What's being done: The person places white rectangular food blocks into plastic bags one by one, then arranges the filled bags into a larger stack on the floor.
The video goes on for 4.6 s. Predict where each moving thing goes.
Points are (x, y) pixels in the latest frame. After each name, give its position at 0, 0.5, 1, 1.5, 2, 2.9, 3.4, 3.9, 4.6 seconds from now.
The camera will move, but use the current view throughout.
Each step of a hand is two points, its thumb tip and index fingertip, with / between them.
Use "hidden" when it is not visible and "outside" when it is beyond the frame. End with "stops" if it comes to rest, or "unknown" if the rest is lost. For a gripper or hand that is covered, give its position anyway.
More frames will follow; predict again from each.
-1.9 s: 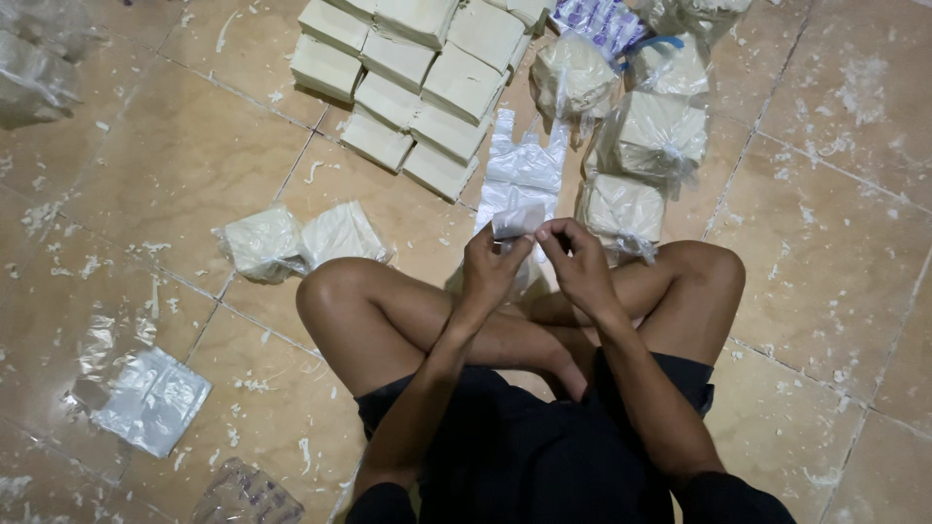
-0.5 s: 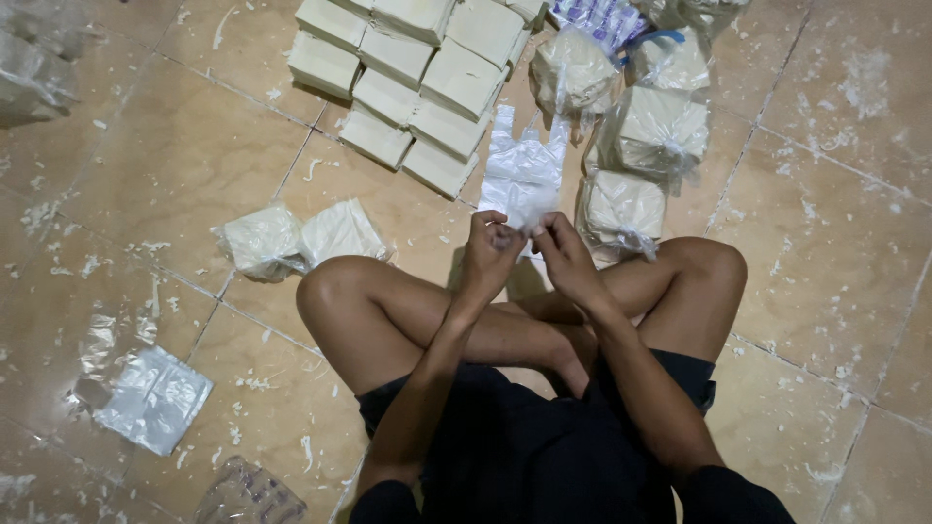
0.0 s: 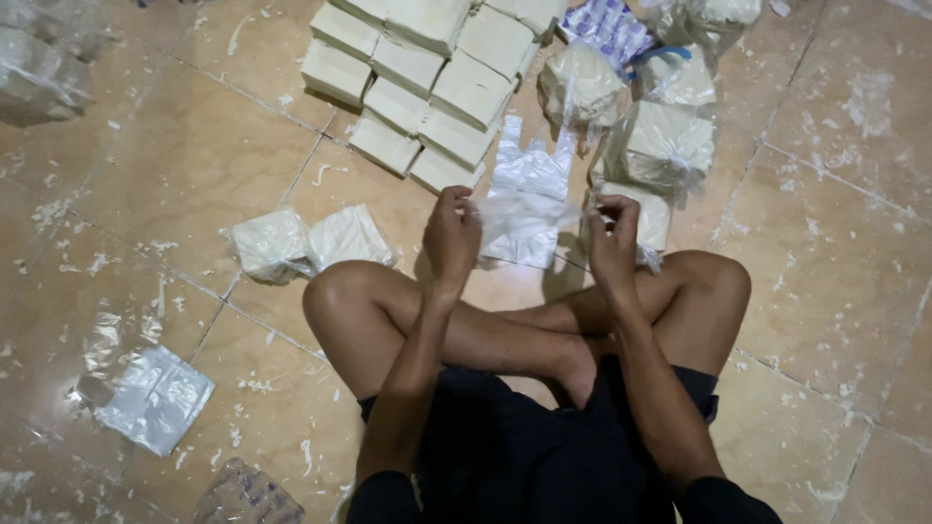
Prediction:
clear plastic bag: (527, 218) (521, 198) (468, 224) (454, 221) stops
white rectangular food block: (428, 16) (428, 16) (428, 16) (417, 8) (407, 6) (419, 54) stops
white rectangular food block: hidden hidden outside outside outside outside outside outside (507, 18)
left hand: (473, 223)/(473, 205) (464, 237)/(475, 213) (459, 222)/(440, 207) (435, 107)/(436, 105) outside/(413, 40) (418, 42)/(421, 79) (416, 40)/(419, 78) (420, 51)/(423, 85) (423, 34)/(424, 72)
right hand: (592, 219)/(603, 209) (581, 193)/(573, 182) (495, 202)/(494, 192) (429, 29)/(445, 69) (417, 18)/(438, 57) outside outside outside (497, 10)/outside

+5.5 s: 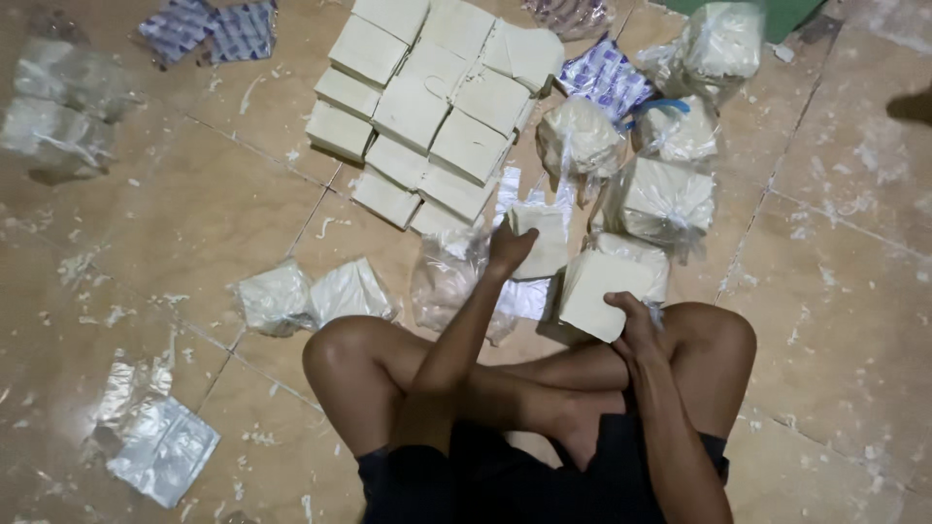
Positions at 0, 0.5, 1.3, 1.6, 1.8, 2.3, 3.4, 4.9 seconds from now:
clear plastic bag: (454, 284) (454, 284) (463, 298) (463, 298) (476, 289) (494, 275) (516, 305) (527, 342)
white rectangular food block: (600, 295) (575, 331) (573, 330) (569, 332) (564, 347) (540, 342) (546, 323) (517, 340)
left hand: (544, 233)/(513, 224) (582, 317)/(544, 305) (493, 348)/(458, 322) (463, 334)/(443, 322) (468, 309)/(467, 304) (498, 329)/(502, 322) (516, 363)/(514, 364) (601, 338)/(605, 320)
right hand: (597, 298)/(607, 292) (557, 334)/(568, 318) (575, 314)/(569, 318) (574, 319)/(562, 325) (567, 336)/(549, 348) (540, 336)/(524, 343) (546, 326)/(550, 317) (561, 344)/(559, 333)

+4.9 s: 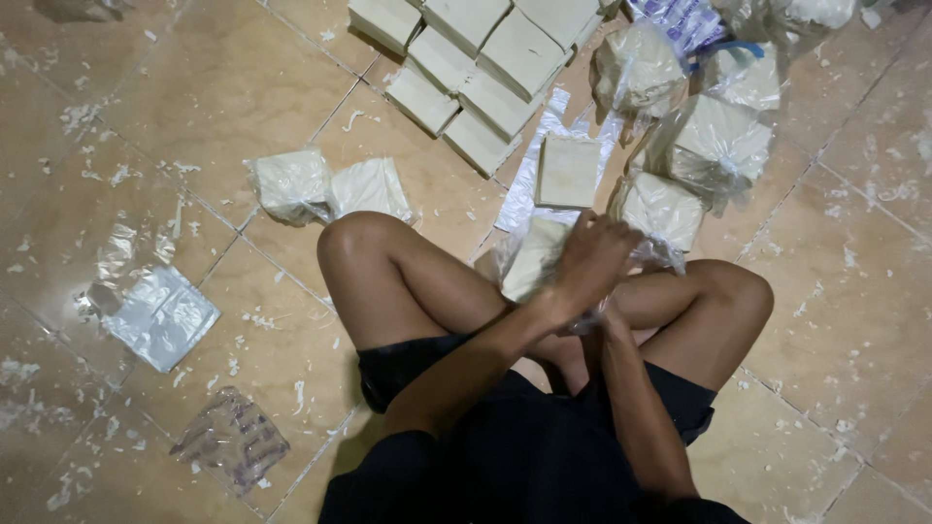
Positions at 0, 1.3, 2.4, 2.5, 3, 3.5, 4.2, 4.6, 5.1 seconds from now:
clear plastic bag: (550, 262) (572, 246) (565, 252) (548, 251) (537, 260) (539, 254) (538, 252) (550, 257) (543, 248)
white rectangular food block: (539, 259) (570, 248) (559, 248) (543, 247) (522, 255) (515, 246) (525, 246) stops
left hand: (638, 269)/(646, 251) (644, 340)/(642, 299) (640, 329)/(637, 276) (631, 315)/(641, 272) (650, 301)/(644, 295) (565, 305)/(538, 269) (539, 305)/(541, 291) (537, 323)/(539, 288) (516, 300)/(502, 304)
right hand: (582, 271)/(581, 260) (608, 246)/(619, 233) (601, 246)/(604, 228) (597, 242)/(600, 223) (597, 258)/(599, 240) (552, 249)/(555, 234) (574, 261)/(577, 266) (608, 281)/(617, 272) (590, 277)/(585, 285)

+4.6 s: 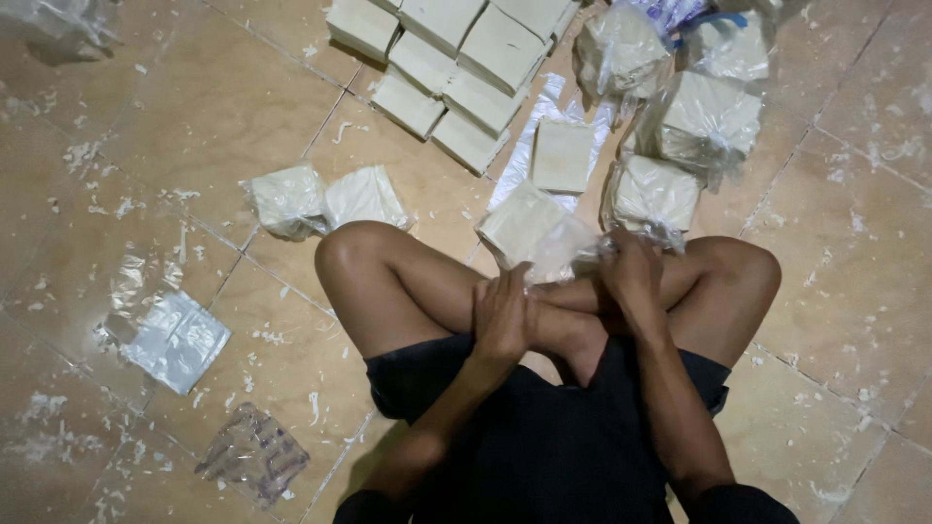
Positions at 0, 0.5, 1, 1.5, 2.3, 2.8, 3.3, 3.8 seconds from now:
clear plastic bag: (542, 240) (532, 232) (518, 235) (530, 224) (518, 224) (523, 225) (512, 224) (511, 224)
left hand: (533, 307)/(532, 271) (511, 285)/(497, 291) (528, 279)/(522, 282) (553, 226)/(546, 222) (519, 204)/(530, 203) (513, 209)/(528, 205) (518, 222)/(521, 207) (520, 218)/(516, 216)
right hand: (604, 260)/(612, 250) (582, 256)/(578, 265) (540, 232)/(534, 201) (554, 221)/(556, 200) (559, 217)/(542, 214) (561, 216)/(549, 205) (545, 214)/(541, 211) (537, 218)/(542, 211)

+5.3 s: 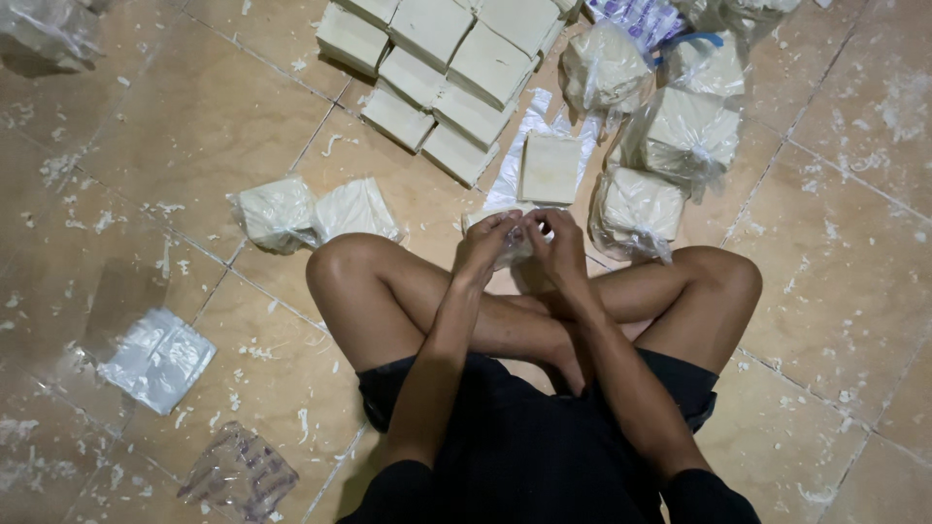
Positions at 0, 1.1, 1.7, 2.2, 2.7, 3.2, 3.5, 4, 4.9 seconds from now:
left hand: (522, 220)/(516, 222) (512, 236)/(513, 237) (503, 261)/(495, 267) (508, 241)/(502, 253) (514, 241)/(514, 232) (524, 243)/(524, 238) (522, 242)/(524, 237) (515, 241)/(518, 242) (514, 241)/(515, 246)
right hand: (524, 230)/(528, 230) (521, 237)/(517, 235) (542, 214)/(544, 217) (552, 222)/(553, 223) (520, 229)/(522, 229) (528, 224)/(531, 217) (524, 235)/(527, 232) (542, 229)/(541, 230) (522, 250)/(520, 250)

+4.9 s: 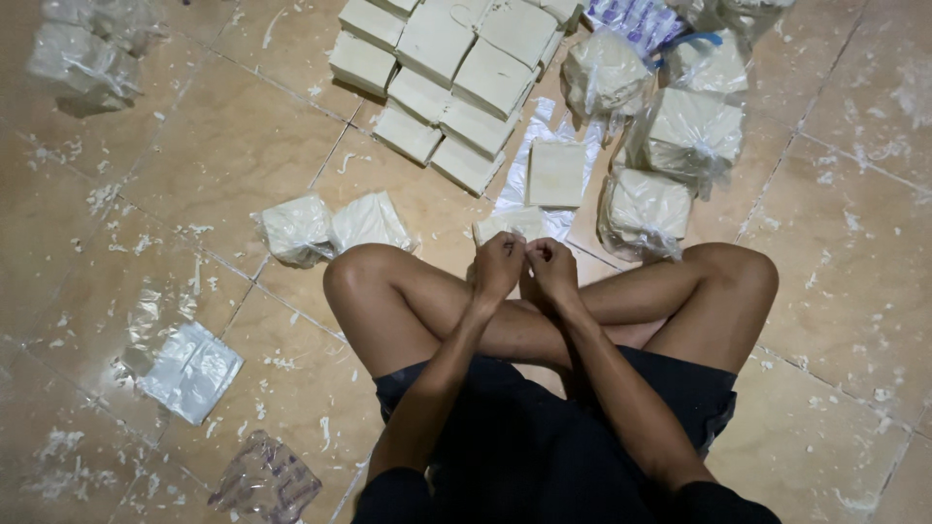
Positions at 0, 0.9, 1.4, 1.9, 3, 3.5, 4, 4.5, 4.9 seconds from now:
clear plastic bag: (511, 233) (514, 238) (513, 239) (515, 240) (513, 236) (513, 233) (519, 235) (522, 240) (596, 225)
white rectangular food block: (510, 231) (510, 231) (510, 231) (510, 231) (510, 231) (510, 231) (510, 231) (522, 240) (597, 225)
left hand: (521, 247)/(523, 252) (531, 265)/(529, 271) (546, 290)/(539, 283) (529, 268)/(531, 268) (529, 262)/(523, 267) (533, 264)/(517, 263) (519, 257)/(490, 247) (524, 243)/(495, 248) (595, 214)/(554, 204)
right hand: (531, 256)/(529, 256) (536, 259)/(532, 265) (528, 252)/(529, 261) (530, 259)/(528, 268) (533, 260)/(532, 266) (534, 262)/(531, 259) (545, 241)/(561, 238) (528, 242)/(548, 252) (605, 224)/(626, 226)

